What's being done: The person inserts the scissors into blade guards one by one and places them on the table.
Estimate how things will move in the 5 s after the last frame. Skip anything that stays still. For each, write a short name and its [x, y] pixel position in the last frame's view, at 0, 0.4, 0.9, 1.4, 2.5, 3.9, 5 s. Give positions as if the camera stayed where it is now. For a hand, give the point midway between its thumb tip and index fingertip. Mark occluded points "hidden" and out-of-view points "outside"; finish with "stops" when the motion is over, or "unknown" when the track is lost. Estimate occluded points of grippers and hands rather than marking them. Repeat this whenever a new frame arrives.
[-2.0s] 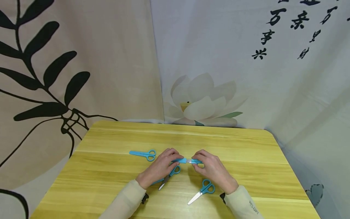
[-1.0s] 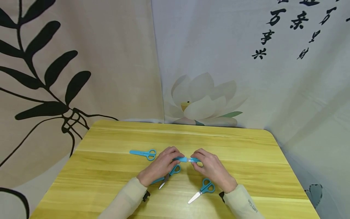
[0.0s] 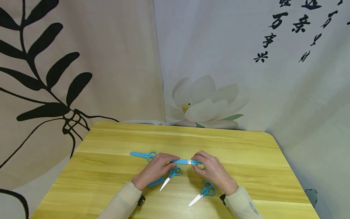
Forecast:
blue-handled scissors: [194, 162] [194, 161] [194, 161] [194, 161] [190, 162] [137, 166] [144, 168]
blue blade guard: [180, 162] [180, 160] [180, 160] [181, 160] [181, 162] [126, 166] [132, 166]
left hand: [175, 162] [176, 161] [177, 161] [178, 161] [179, 163] [127, 166] [135, 163]
right hand: [189, 163] [189, 163] [188, 162] [188, 163] [184, 163] [203, 157] [193, 160]

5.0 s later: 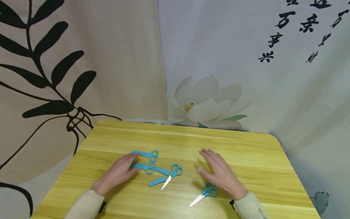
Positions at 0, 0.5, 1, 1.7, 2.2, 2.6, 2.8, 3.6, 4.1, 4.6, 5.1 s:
blue-handled scissors: [172, 175] [172, 175] [172, 175] [182, 173] [199, 168] [204, 171] [207, 171] [209, 170] [211, 171] [208, 170] [204, 170]
blue blade guard: [157, 181] [157, 181] [157, 181] [157, 181] [158, 181] [160, 183] [161, 184] [165, 180] [170, 173] [173, 170] [176, 168]
left hand: [137, 162] [133, 164] [129, 168] [147, 174] [158, 183] [159, 184] [159, 185] [163, 180] [169, 174] [173, 171] [174, 168]
right hand: [195, 160] [173, 169] [168, 175] [179, 174] [196, 170] [201, 172] [204, 173] [206, 171] [207, 171] [205, 171] [200, 171]

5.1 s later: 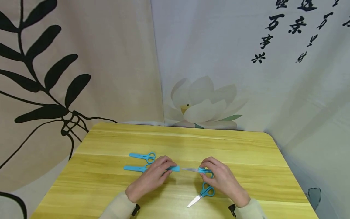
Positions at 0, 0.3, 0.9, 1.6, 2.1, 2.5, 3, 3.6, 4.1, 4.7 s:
blue-handled scissors: [201, 170] [200, 170] [200, 170] [199, 169] [197, 169] [197, 169] [195, 169] stops
blue blade guard: [173, 168] [173, 168] [174, 168] [175, 167] [176, 167] [177, 167] [178, 167] [179, 167] stops
right hand: [198, 171] [197, 171] [196, 171] [195, 171] [194, 171] [193, 170] [192, 170] stops

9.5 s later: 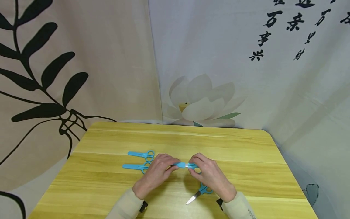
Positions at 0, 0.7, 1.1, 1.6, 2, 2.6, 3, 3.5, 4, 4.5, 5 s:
blue-handled scissors: [190, 165] [190, 166] [189, 167] [188, 167] [187, 168] [186, 170] [177, 170] [156, 175] [141, 179] [136, 181] [134, 181]
blue blade guard: [179, 165] [179, 166] [179, 166] [179, 166] [178, 167] [177, 169] [168, 168] [148, 174] [131, 179] [127, 180] [121, 179]
left hand: [177, 165] [178, 166] [178, 166] [178, 166] [179, 167] [177, 170] [167, 169] [147, 174] [132, 178] [129, 179] [126, 180]
right hand: [186, 167] [185, 167] [184, 168] [183, 168] [183, 168] [182, 170] [189, 166] [199, 163] [203, 163] stops

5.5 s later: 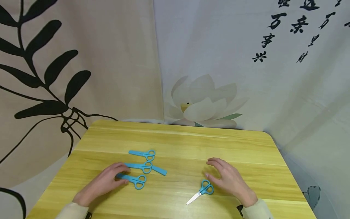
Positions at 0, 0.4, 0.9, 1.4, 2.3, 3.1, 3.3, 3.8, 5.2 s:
blue-handled scissors: [202, 192] [202, 192] [203, 191] [204, 190] [205, 182] [206, 182] [206, 182] [204, 181] [197, 171]
blue blade guard: [159, 170] [159, 170] [159, 170] [159, 170] [159, 170] [161, 171] [162, 171] [163, 170] [167, 169]
left hand: [127, 176] [130, 170] [138, 168] [146, 169] [159, 169] [160, 173] [161, 172] [162, 171] [168, 170]
right hand: [203, 168] [197, 181] [197, 190] [198, 192] [201, 184] [201, 184] [201, 184] [200, 183] [193, 172]

